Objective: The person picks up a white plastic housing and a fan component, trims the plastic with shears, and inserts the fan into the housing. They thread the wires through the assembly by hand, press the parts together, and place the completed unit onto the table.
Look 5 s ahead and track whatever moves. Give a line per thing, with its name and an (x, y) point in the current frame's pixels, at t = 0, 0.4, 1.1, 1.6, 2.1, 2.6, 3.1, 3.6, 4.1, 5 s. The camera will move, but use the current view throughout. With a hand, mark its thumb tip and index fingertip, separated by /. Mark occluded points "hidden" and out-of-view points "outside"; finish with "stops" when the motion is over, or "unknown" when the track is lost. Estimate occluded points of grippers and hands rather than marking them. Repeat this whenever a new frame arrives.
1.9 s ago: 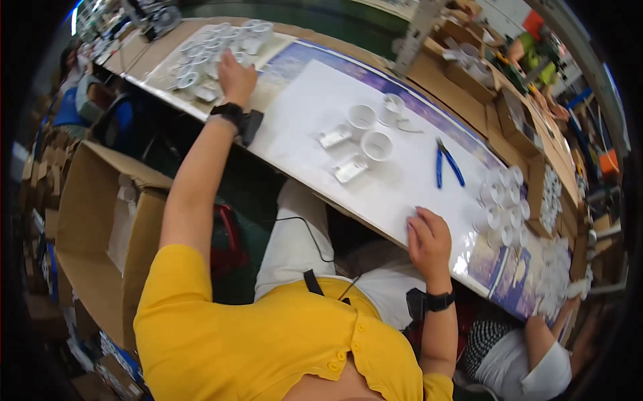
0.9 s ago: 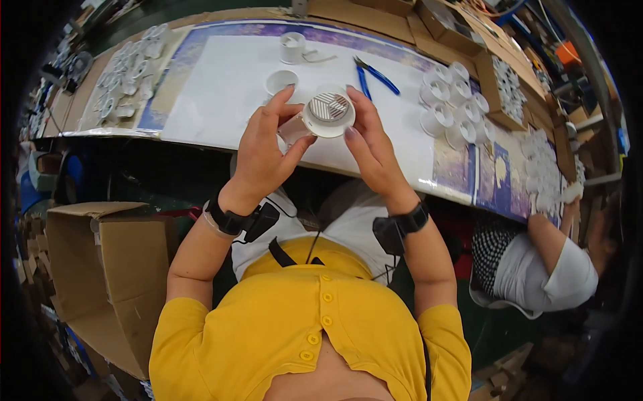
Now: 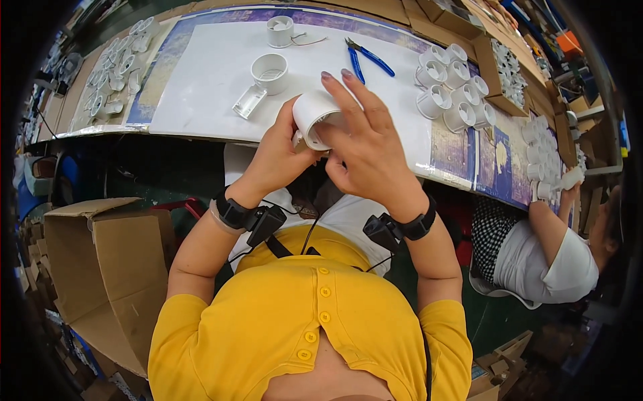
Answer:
white plastic fan housing with handle: (318, 119) (300, 110) (292, 115) (321, 103) (313, 97) (312, 90) (332, 88) (335, 88) (335, 88) (331, 84)
white fan component with wires: (280, 31) (280, 31) (337, 17) (402, 96) (392, 104) (368, 105) (363, 119) (362, 122) (361, 124) (348, 123)
left hand: (325, 147)/(311, 97) (306, 136)/(296, 95) (302, 143)/(293, 102) (327, 128)/(310, 83) (317, 124)/(302, 80) (316, 120)/(302, 75) (324, 109)/(316, 82) (326, 109)/(320, 82) (325, 106)/(321, 83) (321, 103)/(318, 81)
right hand: (341, 149)/(323, 131) (329, 56)/(323, 46) (347, 3)/(342, 8) (423, 98)/(406, 83) (370, 123)/(410, 98) (347, 127)/(388, 96) (358, 128)/(379, 115) (343, 135)/(335, 121) (347, 120)/(350, 108) (338, 118)/(344, 104)

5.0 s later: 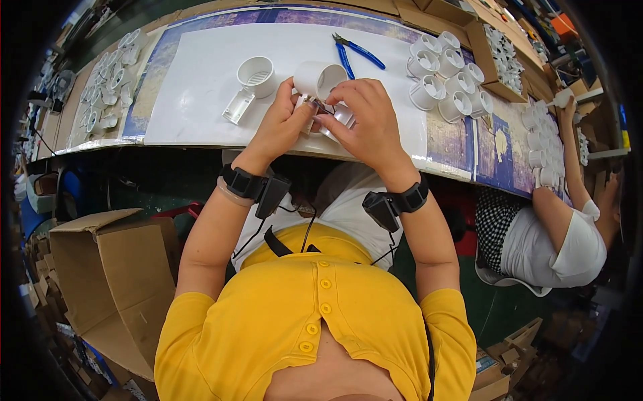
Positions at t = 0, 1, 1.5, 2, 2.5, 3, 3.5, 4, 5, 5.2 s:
white plastic fan housing with handle: (320, 81) (320, 89) (318, 89) (320, 94) (325, 94) (317, 93) (315, 91) (324, 94) (329, 99) (329, 96)
white fan component with wires: (339, 120) (335, 132) (332, 134) (331, 142) (330, 142) (330, 141) (327, 133) (354, 111) (334, 87) (334, 86)
left hand: (311, 101)/(307, 79) (310, 110)/(308, 83) (309, 112)/(307, 84) (307, 115)/(315, 91) (309, 107)/(314, 84) (309, 110)/(315, 85) (303, 111)/(305, 79) (317, 108)/(314, 82) (315, 115)/(313, 108) (314, 113)/(313, 108)
right hand: (329, 115)/(333, 101) (329, 110)/(331, 101) (326, 109)/(326, 101) (325, 112)/(321, 107) (329, 118)/(322, 108) (324, 118)/(324, 110) (336, 115)/(333, 99) (352, 118)/(343, 91) (329, 100)/(312, 72) (334, 103)/(313, 73)

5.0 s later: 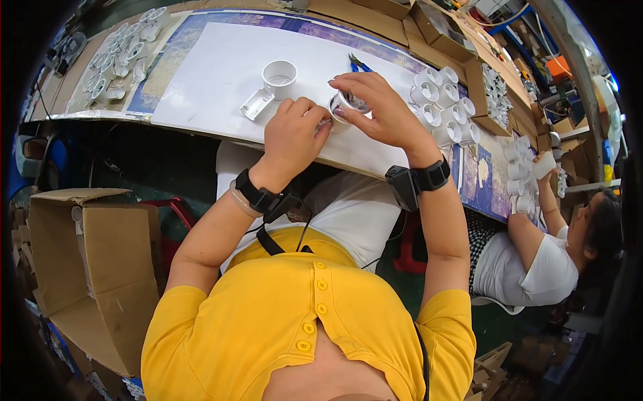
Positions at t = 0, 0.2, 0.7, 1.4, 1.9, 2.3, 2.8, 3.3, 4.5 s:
white plastic fan housing with handle: (343, 112) (342, 109) (340, 112) (337, 123) (344, 116) (342, 122) (337, 125) (338, 123) (328, 116)
white fan component with wires: (350, 102) (350, 101) (347, 104) (347, 107) (347, 110) (350, 110) hidden hidden (334, 103)
left hand: (326, 125)/(326, 118) (325, 123)/(325, 118) (320, 125)/(322, 122) (304, 131)/(306, 128) (305, 135)/(315, 123) (333, 102)/(350, 106) (335, 103)/(345, 98) (336, 103)/(345, 90) (334, 110)/(334, 89)
right hand: (343, 113)/(334, 85) (347, 116)/(334, 87) (348, 121)/(323, 92) (337, 136)/(321, 96) (340, 136)/(326, 95) (352, 125)/(336, 95) (346, 105)/(330, 97) (346, 103)/(331, 95) (347, 129)/(353, 135)

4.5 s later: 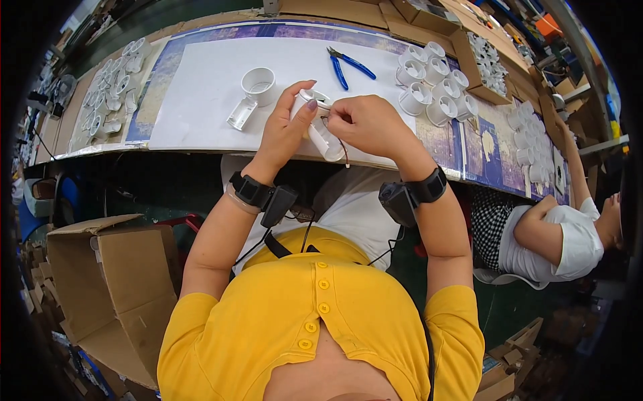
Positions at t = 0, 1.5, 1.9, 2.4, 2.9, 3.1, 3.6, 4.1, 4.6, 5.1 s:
white plastic fan housing with handle: (311, 112) (329, 134) (323, 139) (323, 140) (323, 142) (322, 140) (322, 141) (321, 142) (318, 137) (335, 130)
left hand: (316, 106)/(314, 85) (336, 151)/(322, 95) (332, 155)/(333, 115) (332, 153)/(334, 114) (332, 157)/(335, 119) (332, 154)/(334, 116) (335, 160)/(333, 120) (334, 158)/(330, 123) (336, 151)/(332, 104) (349, 151)/(320, 94)
right hand: (333, 123)/(341, 127) (338, 112)/(338, 124) (329, 120)/(335, 129) (328, 114)/(327, 105) (338, 128)/(331, 125) (336, 121)/(331, 117) (337, 121)/(335, 118) (338, 118)/(331, 101) (375, 96)/(360, 88) (338, 105)/(327, 105)

